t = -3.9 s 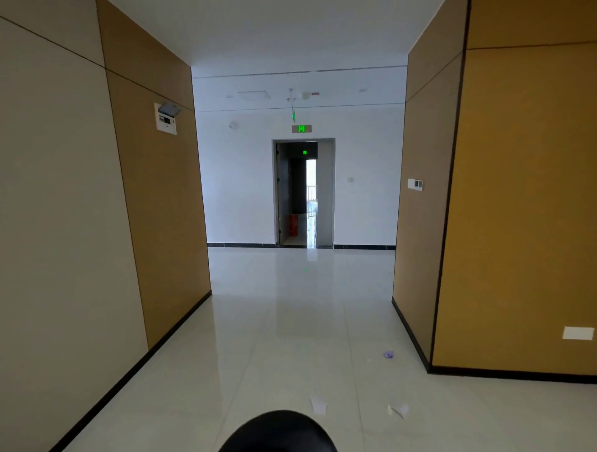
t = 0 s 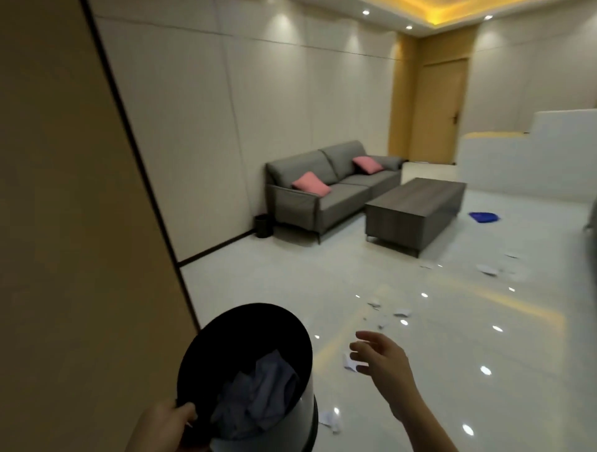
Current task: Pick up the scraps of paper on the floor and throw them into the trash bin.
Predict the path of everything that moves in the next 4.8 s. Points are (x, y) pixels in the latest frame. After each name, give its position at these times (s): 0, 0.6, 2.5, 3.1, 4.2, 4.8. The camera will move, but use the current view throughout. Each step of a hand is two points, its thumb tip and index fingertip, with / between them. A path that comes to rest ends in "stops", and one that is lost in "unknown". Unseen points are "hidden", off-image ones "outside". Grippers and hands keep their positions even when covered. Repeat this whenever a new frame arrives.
black round trash bin: (250, 380) (289, 390) outside stops
crumpled purple wrapper: outside outside outside outside outside (297, 447)
left hand: (196, 412)/(196, 424) (238, 376)/(241, 377) outside outside outside (301, 442)/(301, 437)
right hand: (356, 345)/(353, 336) (331, 367)/(334, 359) outside outside outside (303, 445)/(297, 446)

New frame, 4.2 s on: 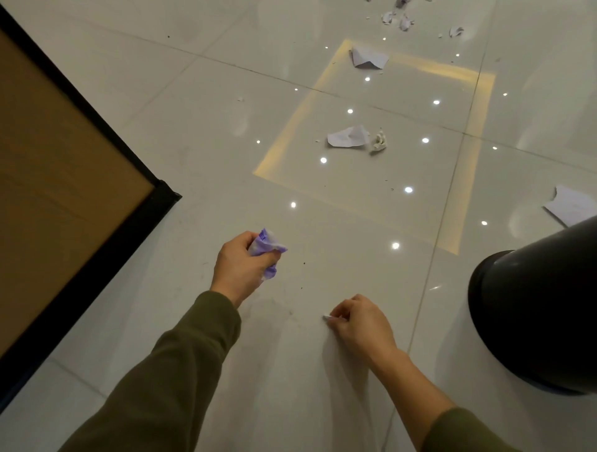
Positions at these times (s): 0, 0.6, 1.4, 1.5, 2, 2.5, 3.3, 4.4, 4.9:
crumpled purple wrapper: (267, 251) outside outside outside hidden hidden hidden hidden hidden
torn white paper piece: (347, 138) (347, 138) (347, 138) (347, 138) (347, 138) (347, 138) (347, 138) (365, 112) (421, 98)
left hand: (281, 246)/(272, 247) (385, 100)/(374, 96) outside outside outside outside (368, 23)/(366, 24) (358, 118)/(354, 125) (370, 104)/(373, 108)
right hand: (325, 313)/(330, 317) (400, 100)/(378, 110) outside outside outside outside outside (398, 112)/(394, 118) (426, 97)/(424, 104)

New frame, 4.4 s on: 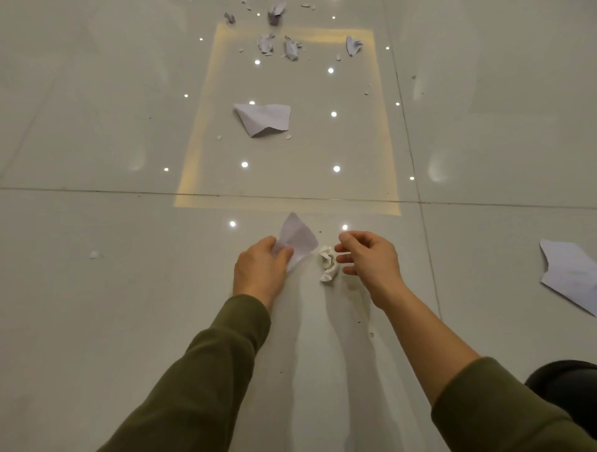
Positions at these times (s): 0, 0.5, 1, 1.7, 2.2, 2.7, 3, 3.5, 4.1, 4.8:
torn white paper piece: (296, 239) (371, 213) (383, 238) (353, 229) (317, 236) (295, 245) (281, 255) (488, 104) hidden outside
left hand: (289, 244)/(286, 257) (300, 228)/(305, 230) (342, 259)/(336, 253) (252, 272)/(245, 269) (237, 279)/(247, 274) (241, 285)/(239, 281) (246, 283)/(249, 290) (394, 115)/(411, 119) unknown
right hand: (342, 231)/(338, 234) (375, 205)/(374, 212) (395, 238)/(384, 238) (351, 229)/(351, 227) (299, 246)/(313, 249) (294, 255)/(300, 269) (274, 263)/(274, 283) (420, 134)/(423, 134) unknown

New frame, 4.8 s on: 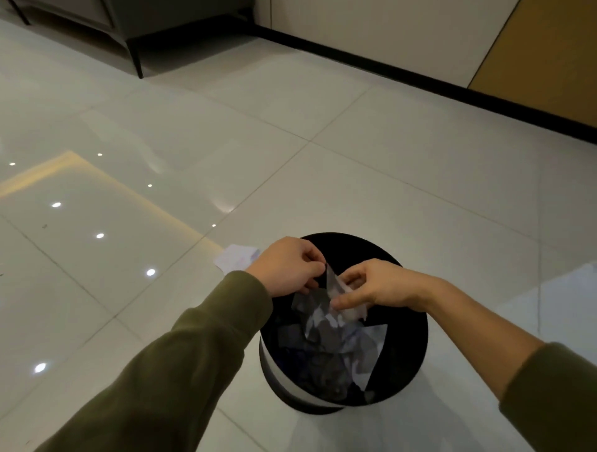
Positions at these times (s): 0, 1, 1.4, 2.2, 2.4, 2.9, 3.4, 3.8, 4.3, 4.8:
black round trash bin: (341, 328) (385, 294) (402, 277) (402, 277) (402, 277) (402, 277) (402, 277) (402, 277) (402, 277) (370, 273)
large torn white paper sheet: (237, 258) (237, 258) (237, 258) (237, 258) (241, 264) (231, 246) (228, 164) (384, 160) (418, 272) (418, 272)
left hand: (322, 265)/(325, 265) (339, 248)/(343, 260) (250, 176)/(259, 178) (224, 248)/(220, 244) (224, 257)/(209, 252) (216, 241)/(216, 237) (209, 162)/(202, 162) (355, 171)/(331, 157) (384, 218)/(363, 206) (324, 238)/(328, 255)
right hand: (327, 306)/(330, 294) (367, 220)/(364, 218) (316, 173)/(312, 172) (257, 242)/(263, 236) (259, 253)/(275, 246) (250, 243)/(257, 243) (259, 163)/(260, 164) (425, 157)/(427, 155) (464, 246)/(463, 236) (366, 216)/(363, 208)

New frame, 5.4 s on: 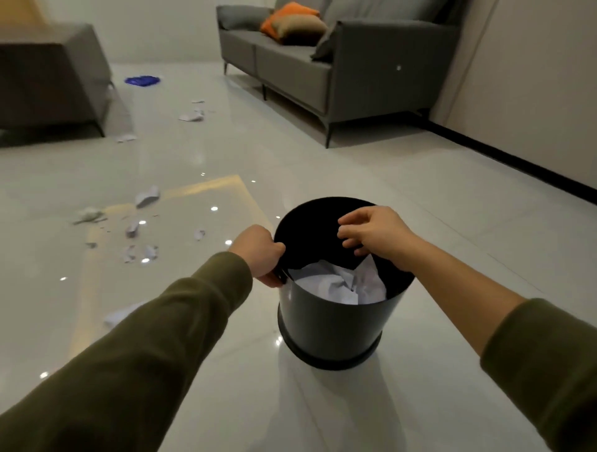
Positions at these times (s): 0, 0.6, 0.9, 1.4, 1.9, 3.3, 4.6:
black round trash bin: (338, 282) (14, 234) outside hidden hidden hidden hidden
large torn white paper sheet: (324, 282) outside outside hidden hidden hidden hidden
left hand: (279, 245)/(280, 263) outside outside unknown
right hand: (339, 231)/(336, 227) outside outside unknown

